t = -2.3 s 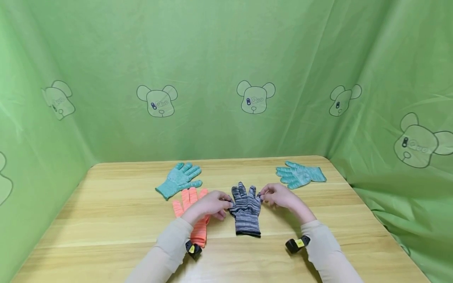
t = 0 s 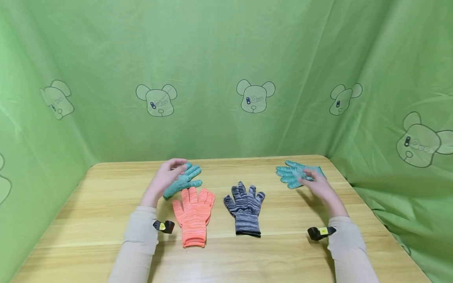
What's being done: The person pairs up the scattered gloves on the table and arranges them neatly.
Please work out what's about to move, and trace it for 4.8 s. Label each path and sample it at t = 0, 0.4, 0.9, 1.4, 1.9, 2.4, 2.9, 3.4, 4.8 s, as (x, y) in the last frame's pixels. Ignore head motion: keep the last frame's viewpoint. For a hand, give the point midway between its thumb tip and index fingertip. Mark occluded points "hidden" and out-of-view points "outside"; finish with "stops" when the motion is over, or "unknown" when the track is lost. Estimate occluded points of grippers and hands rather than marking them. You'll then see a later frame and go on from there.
teal knit glove: (299, 174) (299, 174) (300, 175) (297, 177) (289, 180) (284, 181) (284, 180) (285, 182) (286, 185)
left hand: (198, 163) (190, 164) (188, 170) (188, 172) (187, 176) (184, 180) (181, 183) stops
right hand: (310, 172) (309, 177) (309, 180) (306, 183) (297, 185) (291, 187) (295, 183) (300, 184) (301, 191)

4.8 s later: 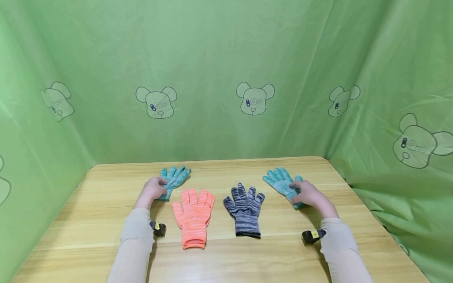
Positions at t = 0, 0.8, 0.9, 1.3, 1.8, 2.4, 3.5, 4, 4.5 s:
teal knit glove: (172, 182) (169, 180) (169, 179) (169, 178) (169, 171) (171, 165) (175, 161) (178, 158) (185, 154)
teal knit glove: (286, 186) (287, 188) (287, 189) (287, 190) (287, 192) (288, 196) (290, 204) (290, 206) (292, 208)
left hand: (178, 187) (177, 185) (177, 184) (177, 181) (178, 175) (180, 169) (183, 165) (188, 162) (194, 160)
right hand: (300, 192) (301, 194) (301, 195) (301, 196) (302, 198) (302, 203) (305, 210) (305, 213) (305, 216)

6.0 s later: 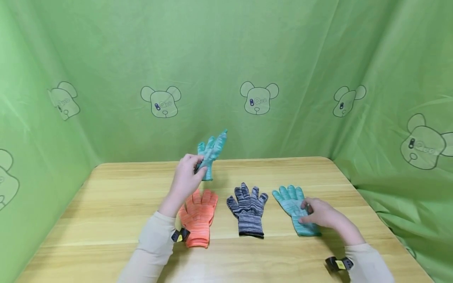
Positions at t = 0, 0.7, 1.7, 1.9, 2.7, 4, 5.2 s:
teal knit glove: (209, 156) (222, 162) (238, 161) (242, 163) (258, 163) (279, 172) (288, 182)
left hand: (218, 162) (228, 167) (244, 167) (249, 168) (264, 169) (285, 178) (294, 186)
right hand: (309, 214) (312, 213) (316, 210) (316, 210) (316, 210) (316, 210) (315, 205)

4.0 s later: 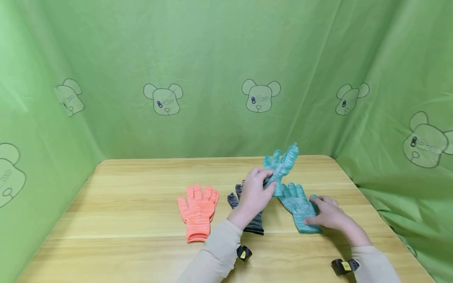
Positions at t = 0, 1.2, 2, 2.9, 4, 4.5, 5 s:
teal knit glove: (279, 171) (288, 180) (292, 185) (292, 186) (293, 188) (293, 190) (290, 191)
left hand: (285, 176) (294, 184) (296, 188) (295, 189) (298, 189) (295, 187) (287, 184)
right hand: (316, 208) (315, 204) (310, 191) (308, 189) (312, 187) (312, 188) (315, 191)

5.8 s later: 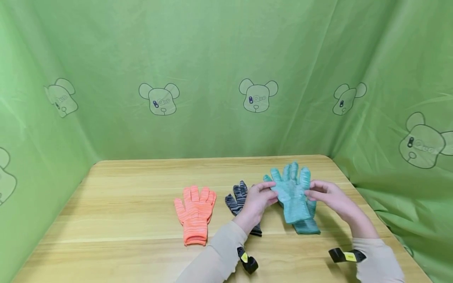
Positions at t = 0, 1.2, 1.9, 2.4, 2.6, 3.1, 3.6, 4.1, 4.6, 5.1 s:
teal knit glove: (292, 193) (300, 204) (301, 206) stops
left hand: (288, 188) (296, 197) (296, 199) (294, 201) (294, 200) (295, 200) (293, 203) (294, 202) (294, 204) (296, 209)
right hand: (317, 192) (324, 199) (324, 203) (324, 205) (324, 206) (326, 207) (325, 208) stops

